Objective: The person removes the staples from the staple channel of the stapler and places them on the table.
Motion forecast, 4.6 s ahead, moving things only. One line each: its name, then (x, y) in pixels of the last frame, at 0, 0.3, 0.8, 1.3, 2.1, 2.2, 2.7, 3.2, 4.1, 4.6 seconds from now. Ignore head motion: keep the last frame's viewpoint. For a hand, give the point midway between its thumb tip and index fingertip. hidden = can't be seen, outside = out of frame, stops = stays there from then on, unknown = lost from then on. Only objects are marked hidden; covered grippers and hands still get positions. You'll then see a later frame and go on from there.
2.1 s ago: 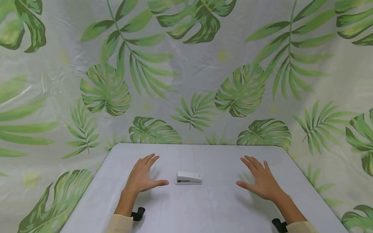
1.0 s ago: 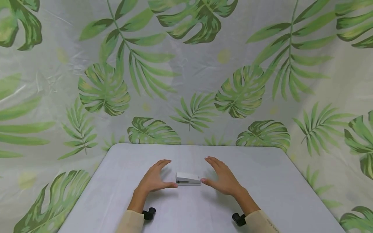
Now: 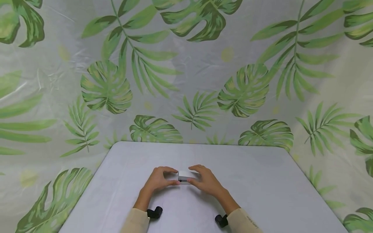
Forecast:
white stapler: (189, 177) (188, 177) (188, 177) (185, 176) (190, 176) (191, 177) (195, 177) (198, 177) stops
right hand: (191, 173) (189, 174) (186, 173) (183, 173) (190, 165) (193, 164) (207, 164) (218, 167) (224, 175) (224, 169)

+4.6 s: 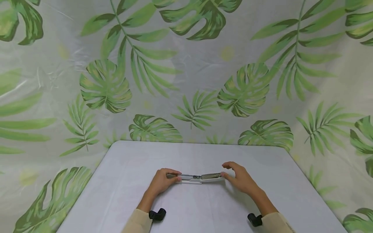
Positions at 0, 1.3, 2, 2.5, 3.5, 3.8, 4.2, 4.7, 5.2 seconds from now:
white stapler: (199, 177) (193, 178) (192, 178) (191, 178) (192, 178) (195, 179) (198, 178) stops
silver strip of staples: hidden hidden hidden hidden (192, 174) (196, 172) (205, 170) (214, 168) (227, 169)
right hand: (223, 169) (196, 177) (195, 177) (194, 176) (196, 173) (201, 172) (209, 169) (218, 168) (230, 168)

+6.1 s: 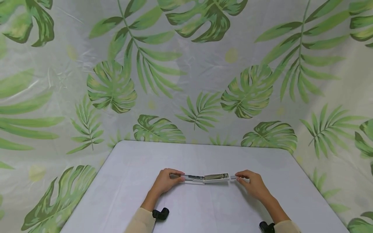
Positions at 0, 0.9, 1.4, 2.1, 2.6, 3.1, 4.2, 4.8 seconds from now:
white stapler: (202, 178) (202, 179) (202, 178) (202, 178) (201, 178) (196, 178) stops
right hand: (238, 176) (239, 182) (239, 182) (230, 166) (210, 166) (199, 170) (191, 178) (189, 176)

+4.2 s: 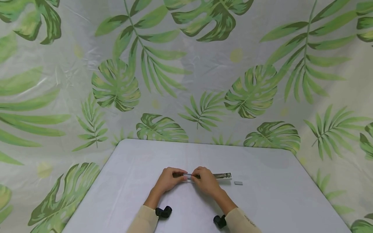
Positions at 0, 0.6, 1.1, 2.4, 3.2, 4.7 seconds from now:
silver strip of staples: hidden hidden (188, 174) (196, 171) (219, 168) (247, 179)
right hand: (194, 177) (192, 175) (191, 173) (201, 170) (224, 167) (251, 178)

